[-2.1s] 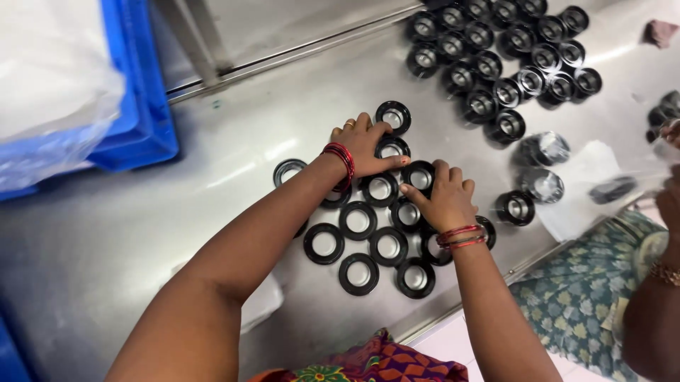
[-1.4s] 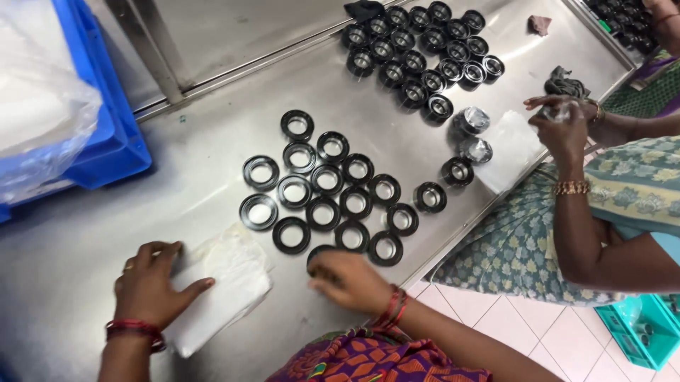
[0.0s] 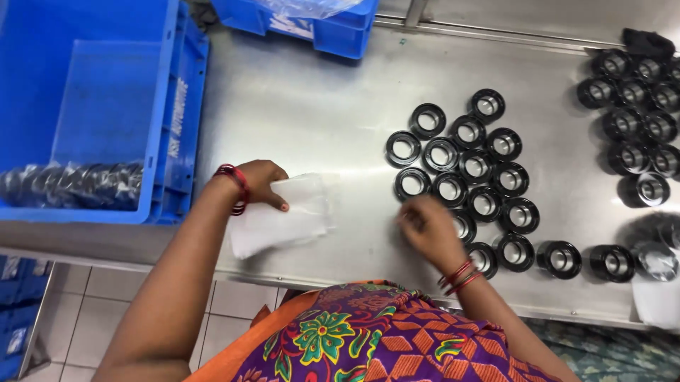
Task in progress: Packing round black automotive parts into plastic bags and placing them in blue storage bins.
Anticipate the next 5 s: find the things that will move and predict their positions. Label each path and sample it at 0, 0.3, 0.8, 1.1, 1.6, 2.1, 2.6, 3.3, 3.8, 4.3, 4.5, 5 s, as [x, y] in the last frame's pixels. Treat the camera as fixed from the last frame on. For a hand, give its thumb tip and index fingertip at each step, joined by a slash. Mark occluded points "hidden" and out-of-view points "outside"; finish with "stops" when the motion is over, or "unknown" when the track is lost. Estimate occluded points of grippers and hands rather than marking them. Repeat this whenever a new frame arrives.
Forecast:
black metal ring: [412, 185] [424, 189] [395, 213] [389, 233] [398, 228] [364, 213] [329, 185] [384, 222] [388, 201] [358, 172] [341, 188] [353, 187]
stack of clear plastic bags: [283, 215] [288, 213] [217, 177] stops
clear plastic bag: hidden hidden hidden [306, 189] [321, 198] [328, 202] [306, 174] [314, 169] [322, 167] [338, 171] [335, 186] [348, 188]
left hand: [288, 212]/[288, 192] [292, 215]/[288, 171] [341, 209]/[338, 204] [342, 207]/[342, 206] [354, 212]/[352, 213] [354, 207]/[356, 204] [319, 166]/[318, 166] [353, 200]/[354, 190] [354, 189]/[353, 185] [354, 168]/[352, 166] [351, 178]/[348, 173] [343, 201]/[342, 193]
right hand: [394, 222]/[400, 213] [410, 210]/[436, 174] [383, 230]/[400, 196] [378, 248]/[390, 209] [393, 244]/[396, 209] [380, 215]/[389, 202] [346, 213]/[335, 172] [384, 239]/[384, 201] [391, 220]/[397, 187] [368, 204]/[374, 167] [344, 203]/[356, 162] [367, 194]/[360, 186]

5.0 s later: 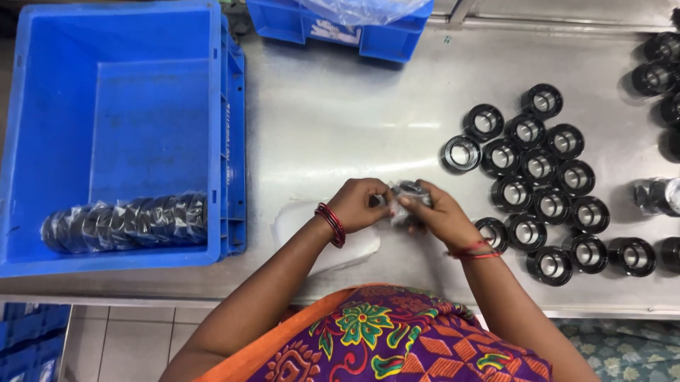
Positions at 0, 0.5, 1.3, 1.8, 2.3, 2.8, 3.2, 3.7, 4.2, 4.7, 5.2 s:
black metal ring: [409, 199] [377, 153] stops
black metal ring: [461, 154] [454, 159] [415, 225] [387, 205] [365, 188] [408, 192] [437, 186] [435, 187] [429, 187] [443, 233] [425, 237]
clear plastic bag: [407, 203] [377, 153] stops
clear plastic bag: hidden hidden [380, 219] [361, 203] [353, 193] [358, 200] [373, 200] [382, 203] [376, 211] [383, 216] [391, 223]
left hand: [391, 211]/[389, 202] [383, 246]/[391, 238] [399, 215]/[398, 213] [375, 200]/[373, 198] [360, 185]/[359, 184] [351, 180]/[349, 179] [382, 192]/[378, 191] [383, 199]/[387, 190] [400, 227]/[403, 217] [402, 215]/[401, 216] [405, 216]/[404, 215]
right hand: [414, 202]/[404, 192] [428, 182]/[439, 138] [420, 231]/[420, 205] [397, 219]/[398, 202] [373, 200]/[380, 183] [422, 205]/[427, 193] [446, 195]/[456, 185] [415, 225]/[415, 221] [435, 217]/[421, 168] [445, 254]/[444, 212] [435, 247]/[431, 221]

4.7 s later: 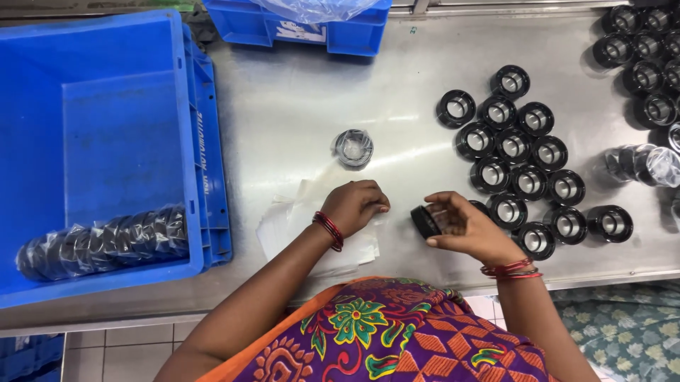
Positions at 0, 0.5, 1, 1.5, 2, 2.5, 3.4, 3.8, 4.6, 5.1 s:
black metal ring: [426, 223] [409, 229] [402, 208] [415, 189] [430, 181] [415, 199] [401, 147] stops
black metal ring: [477, 212] [477, 212] [477, 212] [477, 212] [477, 212] [477, 212] [470, 215] [467, 230] [402, 207] [384, 198]
clear plastic bag: [367, 212] [377, 218] [397, 219] [419, 194] [436, 203] [415, 203] [401, 147] stops
clear plastic bag: hidden hidden hidden hidden hidden hidden hidden [408, 213] [377, 208] [378, 202]
left hand: [384, 209]/[383, 210] [386, 210]/[386, 209] [404, 191]/[402, 192] [414, 168]/[420, 165] [450, 184]/[447, 180] [396, 213]/[393, 207] [398, 222]/[393, 215] [411, 218]/[410, 214] [384, 212]/[384, 205] [379, 186]/[377, 189]
right hand: [429, 244]/[424, 202] [419, 238]/[414, 212] [392, 245]/[402, 172] [388, 225]/[426, 152] [391, 201]/[408, 160] [419, 205]/[410, 195] [467, 246]/[463, 197] [457, 251]/[467, 209] [416, 224]/[414, 208] [387, 218]/[403, 189]

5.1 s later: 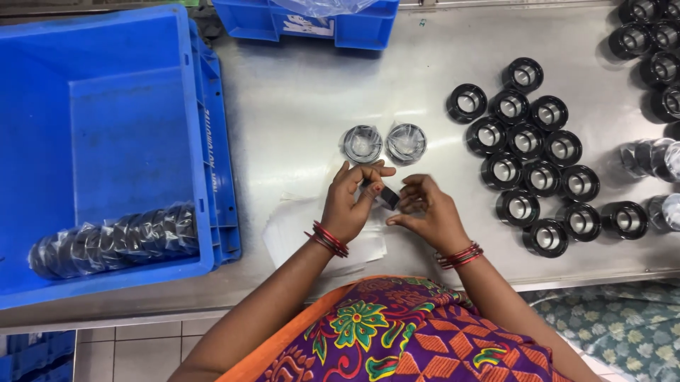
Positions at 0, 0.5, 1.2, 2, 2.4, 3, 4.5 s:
black metal ring: [387, 195] [404, 180] [430, 187] [408, 141] [402, 141] stops
stack of clear plastic bags: [324, 233] [324, 233] [324, 233] [324, 233] [319, 237] [331, 232] [381, 188]
clear plastic bag: [380, 199] [399, 188] [436, 189] [408, 141] [402, 141] stops
left hand: [382, 183]/[380, 186] [397, 171]/[399, 174] [435, 168]/[430, 167] [371, 196]/[370, 174] [316, 240]/[306, 196] [327, 235]/[322, 218] [385, 131]/[399, 140]
right hand: [389, 215]/[405, 186] [399, 207]/[431, 173] [400, 200]/[423, 149] [409, 153]/[420, 141] [379, 244]/[393, 220] [378, 250]/[387, 212] [385, 174]/[385, 170]

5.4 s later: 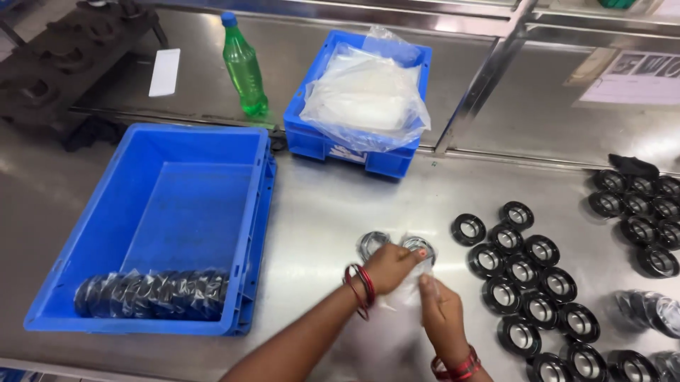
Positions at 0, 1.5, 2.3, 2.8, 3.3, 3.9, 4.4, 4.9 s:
black metal ring: [469, 229] [440, 289] [404, 294] [418, 277] [420, 277] [412, 249] stops
black metal ring: [486, 260] [486, 260] [486, 260] [486, 260] [486, 260] [478, 255] [429, 315] [395, 291]
stack of clear plastic bags: [404, 286] [334, 311] stops
clear plastic bag: hidden [379, 292] [391, 291] [428, 285] [418, 280] [412, 249] stops
clear plastic bag: hidden hidden hidden hidden hidden [385, 317] [384, 307] [381, 302]
left hand: [417, 248]/[405, 272] [391, 306]/[395, 308] [394, 290]/[394, 287] [414, 296]/[413, 291] [403, 302]/[399, 291] [396, 303]/[394, 306] [401, 317]/[400, 312] [393, 294]/[394, 290]
right hand: [424, 279]/[418, 292] [437, 322]/[428, 279] [411, 304]/[415, 284] [401, 297]/[406, 276] [418, 284]/[412, 290] [475, 281]/[474, 243] [431, 330]/[427, 299] [403, 322]/[405, 297]

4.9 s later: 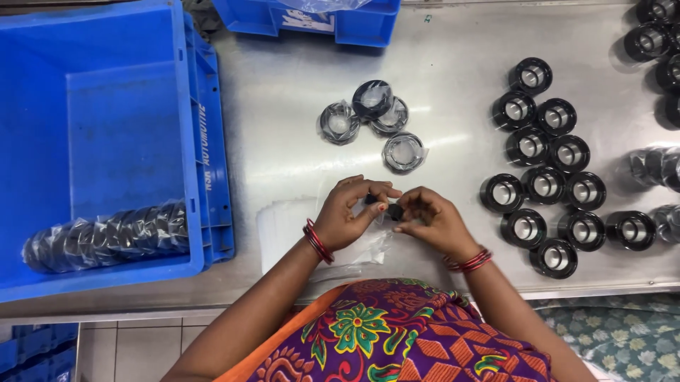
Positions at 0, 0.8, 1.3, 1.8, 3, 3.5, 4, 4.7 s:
black metal ring: [372, 99] [372, 99] [372, 99] [372, 99] [372, 99] [374, 113] [396, 118] [398, 93]
black metal ring: [403, 153] [403, 153] [403, 153] [403, 153] [403, 153] [390, 173] [421, 154] [431, 119]
black metal ring: [387, 207] [386, 176] [407, 190] [374, 193] [406, 194] [398, 164] [427, 146] [436, 109]
clear plastic bag: [372, 99] [372, 99] [372, 99] [372, 99] [372, 99] [374, 113] [396, 118] [398, 93]
clear plastic bag: [403, 153] [403, 153] [403, 153] [403, 153] [403, 153] [390, 173] [421, 154] [431, 119]
clear plastic bag: [374, 212] [384, 184] [411, 182] [384, 180] [404, 198] [398, 164] [427, 146] [436, 109]
left hand: [386, 206]/[386, 201] [383, 168]/[381, 172] [382, 161]/[383, 162] [380, 156]/[384, 159] [390, 209]/[392, 197] [372, 142]/[383, 83] [387, 138]/[412, 111] [370, 244]/[374, 238]
right hand: [400, 227]/[401, 200] [422, 191]/[426, 188] [442, 202]/[440, 194] [434, 202]/[434, 196] [407, 187]/[397, 186] [377, 187]/[405, 155] [406, 164]/[441, 123] [500, 132]/[536, 97]

